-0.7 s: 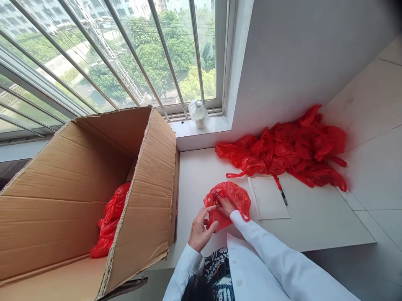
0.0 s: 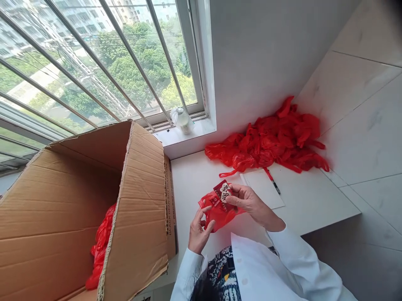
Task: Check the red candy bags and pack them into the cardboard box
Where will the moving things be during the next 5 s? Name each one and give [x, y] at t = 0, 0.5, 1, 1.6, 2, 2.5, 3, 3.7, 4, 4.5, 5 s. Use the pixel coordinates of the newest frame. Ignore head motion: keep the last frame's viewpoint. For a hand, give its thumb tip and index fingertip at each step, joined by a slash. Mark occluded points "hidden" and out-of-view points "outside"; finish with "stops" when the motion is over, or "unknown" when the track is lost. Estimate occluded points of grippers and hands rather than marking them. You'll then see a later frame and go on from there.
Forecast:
red plastic candy bag: [217, 210] [219, 208] [219, 208] [223, 205] [222, 206] [221, 206] [215, 212] [212, 213] [209, 214] [216, 216] [217, 214]
dark red candy packet: [223, 193] [235, 187] [237, 189] [217, 202] hidden hidden hidden hidden hidden hidden hidden
left hand: [214, 219]/[212, 208] [215, 220]/[213, 209] [215, 220]/[212, 208] [214, 220]/[211, 208] [214, 221]/[210, 207] [203, 216]/[200, 210] [201, 212]/[199, 204] [205, 222]/[200, 210] unknown
right hand: [226, 198]/[222, 197] [233, 195]/[231, 182] [234, 200]/[232, 183] [225, 203]/[216, 204] [232, 201]/[224, 201] [249, 198]/[244, 196] [234, 194]/[230, 187] [233, 200]/[225, 196] [219, 219]/[213, 220] [218, 204]/[217, 206] [220, 205]/[213, 203]

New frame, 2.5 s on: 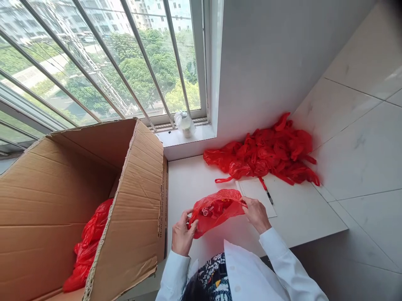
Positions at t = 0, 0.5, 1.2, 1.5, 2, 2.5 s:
red plastic candy bag: [215, 210] [209, 214] [206, 215] [203, 216] [210, 219] [211, 218]
right hand: [243, 204]/[238, 203] [229, 198]/[226, 191] [228, 204]/[221, 199] [213, 222]/[206, 223] [213, 207]/[212, 210] [215, 208]/[208, 206]

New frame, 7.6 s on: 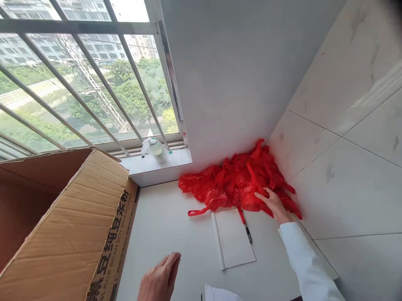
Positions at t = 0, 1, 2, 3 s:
red plastic candy bag: [254, 197] [184, 262] [171, 277] [161, 290]
right hand: [255, 194]/[257, 191] [195, 258]/[191, 254] [188, 259]/[189, 258] [195, 299]/[188, 299]

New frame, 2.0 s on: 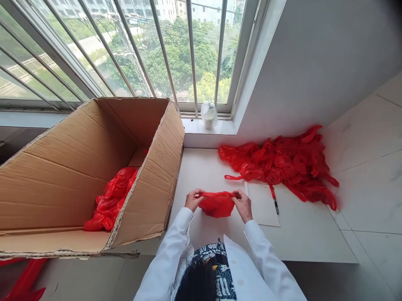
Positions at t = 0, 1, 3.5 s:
left hand: [206, 197]/[207, 197] [196, 196]/[196, 199] [207, 206]/[207, 189]
right hand: [231, 196]/[231, 197] [241, 218]/[237, 217] unknown

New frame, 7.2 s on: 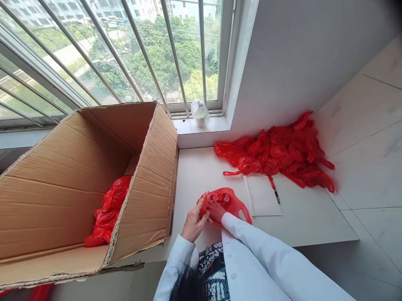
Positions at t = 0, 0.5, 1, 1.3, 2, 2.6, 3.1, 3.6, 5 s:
red plastic candy bag: [224, 205] [221, 205] [217, 207] [222, 205] [214, 199] [211, 200] [218, 202] [214, 201] [212, 209]
left hand: [209, 212]/[207, 193] [208, 211]/[206, 192] [207, 210]/[209, 202] [209, 206]/[208, 201] [211, 211]/[209, 205] [218, 193]/[220, 195] [217, 189]/[220, 191] [214, 203]/[214, 204] [214, 203]/[211, 207]

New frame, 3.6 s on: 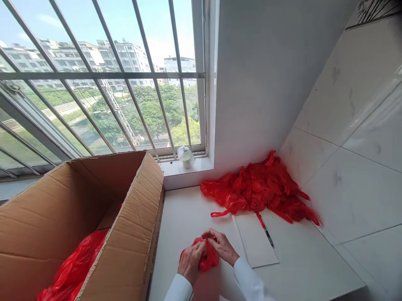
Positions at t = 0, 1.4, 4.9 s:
red plastic candy bag: [203, 254] [202, 267] hidden
right hand: [211, 241]/[202, 239] [217, 257]/[210, 253] [265, 208]/[261, 203]

